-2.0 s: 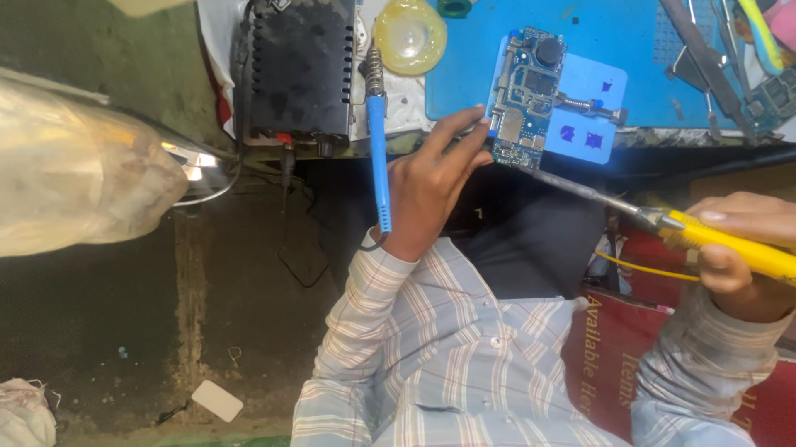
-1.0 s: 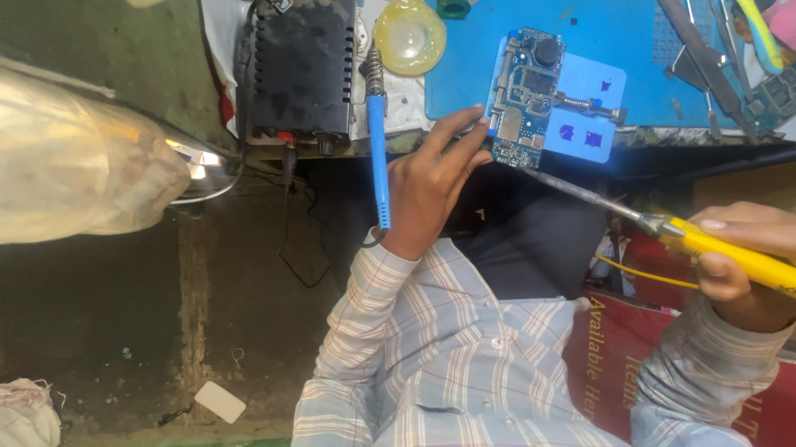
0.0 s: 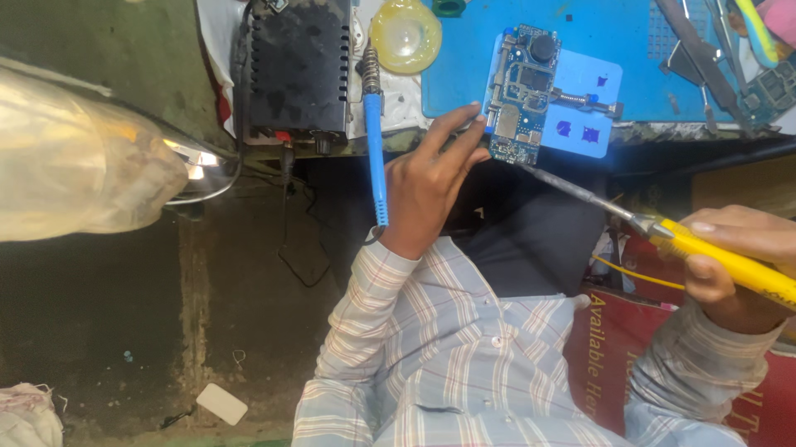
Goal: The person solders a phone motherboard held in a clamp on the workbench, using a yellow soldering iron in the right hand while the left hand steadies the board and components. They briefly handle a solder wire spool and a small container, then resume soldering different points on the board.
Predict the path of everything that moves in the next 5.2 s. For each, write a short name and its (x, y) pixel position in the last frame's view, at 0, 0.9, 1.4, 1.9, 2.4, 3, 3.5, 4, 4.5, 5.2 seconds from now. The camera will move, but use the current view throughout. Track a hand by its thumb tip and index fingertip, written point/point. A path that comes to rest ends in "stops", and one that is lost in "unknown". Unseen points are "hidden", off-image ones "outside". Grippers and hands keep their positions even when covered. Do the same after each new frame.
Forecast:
yellow soldering iron: (690, 243) (695, 259) (694, 276) (683, 271) (675, 290) (661, 298) (625, 291) (572, 301) (588, 284) (639, 315)
left hand: (489, 156)/(483, 117) (522, 156)/(482, 127) (521, 155)/(484, 127) stops
right hand: (691, 250)/(694, 240) (702, 262)/(709, 250) (692, 277)/(703, 263) (672, 274)/(698, 256) (653, 284)/(690, 265) (632, 294)/(678, 279) (575, 281)/(611, 259) (561, 308)/(584, 295) (568, 293)/(600, 280) (608, 313)/(649, 307)

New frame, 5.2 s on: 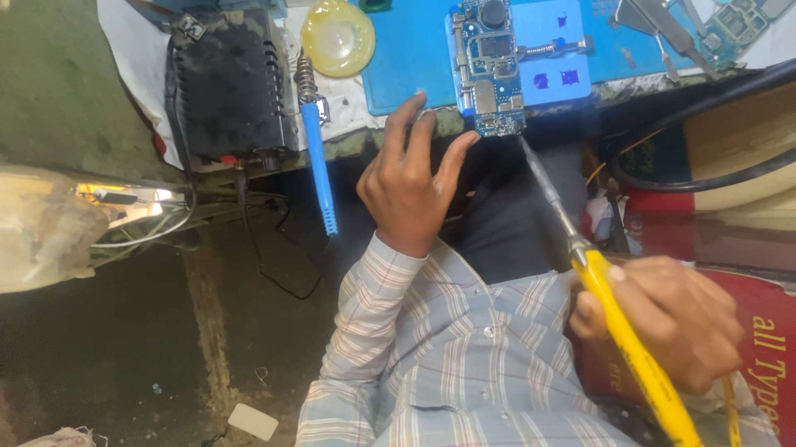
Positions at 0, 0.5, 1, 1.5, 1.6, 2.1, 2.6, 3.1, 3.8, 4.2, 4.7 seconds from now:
yellow soldering iron: (602, 283) (509, 270) (552, 298) (536, 268) (530, 266) (542, 266) (537, 275) (624, 243) (707, 198) (673, 188) (675, 207)
blue clamp with phone motherboard: (512, 60) (512, 60) (512, 60) (512, 60) (512, 60) (512, 60) (512, 60) (520, 44) (549, 15) stops
left hand: (472, 133)/(430, 118) (472, 133)/(431, 117) (472, 133)/(429, 117) (472, 133)/(431, 116) (471, 133)/(431, 117) (471, 133)/(430, 117) (471, 135)/(430, 121) (492, 119)/(463, 118) (537, 68)/outside (535, 68)/outside (539, 66)/outside
right hand: (573, 285)/(609, 274) (498, 272)/(526, 273) (534, 314)/(556, 293) (520, 279)/(542, 261) (510, 274)/(534, 256) (525, 282)/(547, 262) (520, 280)/(541, 271) (597, 245)/(636, 233) (711, 212)/(721, 183) (653, 188)/(672, 180) (668, 210)/(691, 198)

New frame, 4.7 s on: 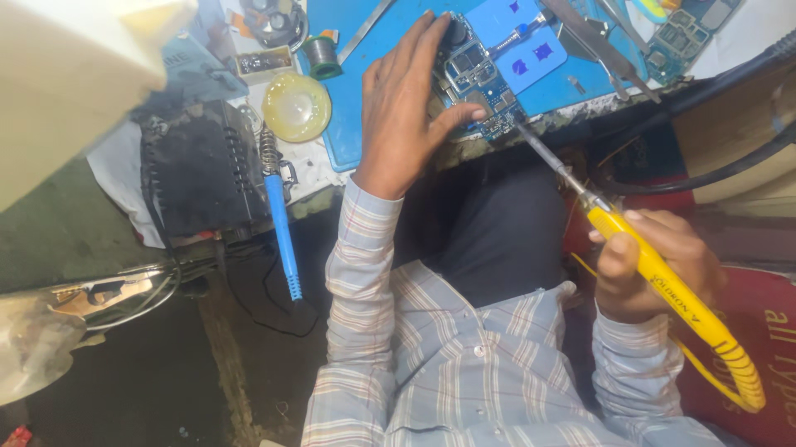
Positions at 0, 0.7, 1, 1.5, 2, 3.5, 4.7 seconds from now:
yellow soldering iron: (624, 236) (624, 237) (614, 231) (619, 242) (622, 240) (640, 232) (648, 232)
left hand: (482, 112)/(438, 19) (476, 113)/(445, 16) (473, 112)/(429, 9) (471, 114)/(424, 14) (474, 114)/(446, 19) (441, 37)/(453, 6) (438, 43)/(452, 8)
right hand: (614, 241)/(641, 224) (617, 240)/(640, 223) (600, 236)/(625, 220) (607, 239)/(629, 224) (615, 247)/(637, 228) (643, 247)/(666, 220) (662, 246)/(680, 222)

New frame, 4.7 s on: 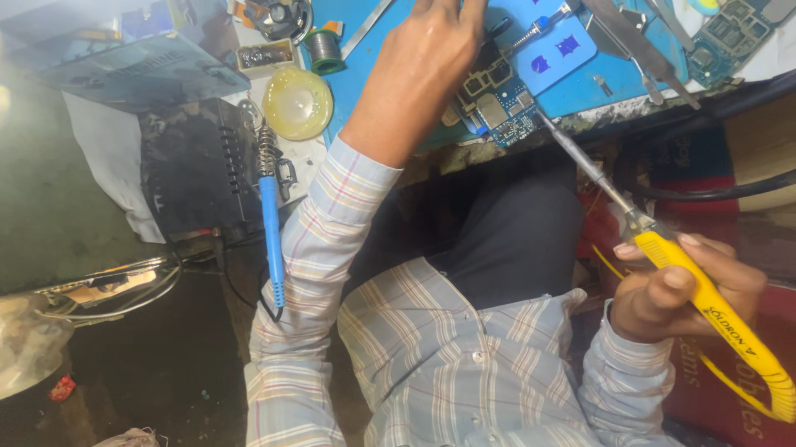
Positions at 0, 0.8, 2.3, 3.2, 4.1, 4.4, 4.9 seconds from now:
yellow soldering iron: (665, 257) (663, 248) (676, 259) (603, 266) (598, 271) (596, 266) (565, 275)
left hand: (448, 38)/(464, 0) (493, 50)/(487, 11) (459, 40)/(464, 20) (482, 136)/outside (484, 136)/outside (483, 136)/outside (483, 134)/outside
right hand: (678, 277)/(705, 248) (668, 262)/(695, 239) (677, 269)/(709, 242) (573, 266)/(610, 244) (571, 267)/(598, 246) (571, 268)/(597, 245) (542, 281)/(568, 261)

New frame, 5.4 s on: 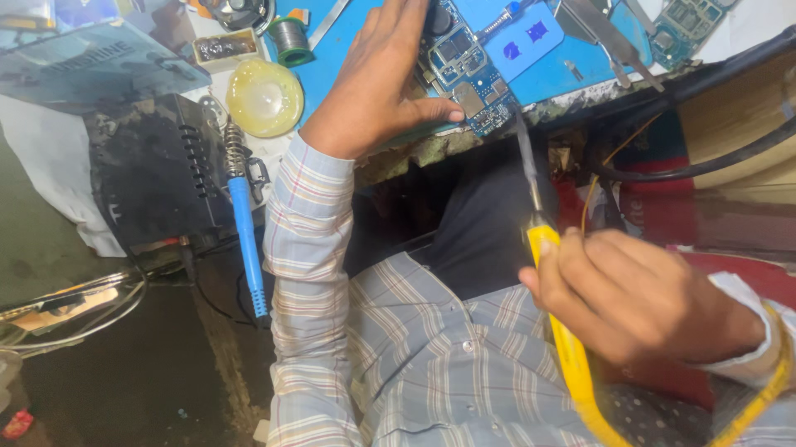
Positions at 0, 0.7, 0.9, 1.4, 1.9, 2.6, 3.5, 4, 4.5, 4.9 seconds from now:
yellow soldering iron: (549, 258) (568, 259) (552, 257) (536, 255) (544, 263) (631, 250) (611, 238) (610, 247) (597, 257) (608, 252)
right hand: (528, 273)/(553, 248) (544, 263)/(565, 245) (540, 271)/(560, 252) (530, 269)/(551, 252) (545, 277)/(552, 255) (617, 240)/(635, 218) (606, 241)/(622, 219) (616, 243)/(625, 227) (590, 259)/(610, 236) (606, 252)/(622, 232)

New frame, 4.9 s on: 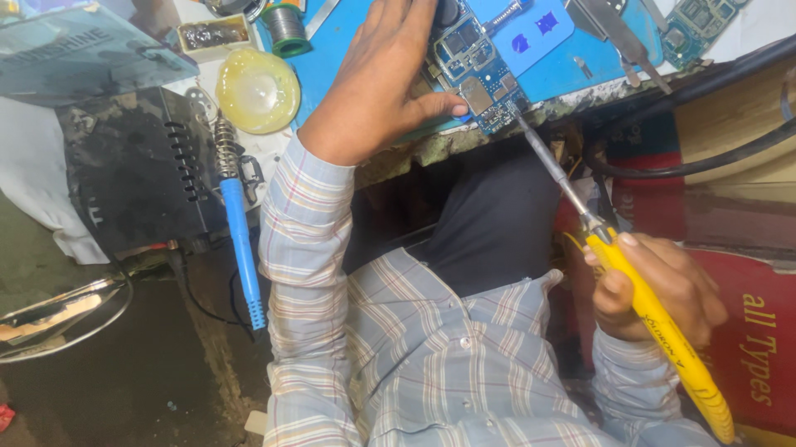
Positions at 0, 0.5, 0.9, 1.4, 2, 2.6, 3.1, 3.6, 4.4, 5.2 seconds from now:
yellow soldering iron: (618, 261) (605, 267) (597, 267) (631, 259) (658, 243) (659, 226) (677, 234) (660, 239) (646, 250) (631, 262)
left hand: (459, 110)/outside (459, 109)/outside (459, 110)/outside (458, 109)/outside (459, 110)/outside (456, 106)/(442, 11) (456, 108)/(439, 10) (459, 108)/(439, 1) (458, 106)/(439, 4) (457, 108)/(439, 9)
right hand: (617, 262)/(633, 240) (600, 266)/(621, 243) (590, 263)/(608, 240) (642, 264)/(651, 240) (657, 245)/(661, 215) (649, 222)/(662, 200) (694, 243)/(703, 210) (666, 251)/(670, 214) (648, 258)/(659, 226) (635, 265)/(648, 238)

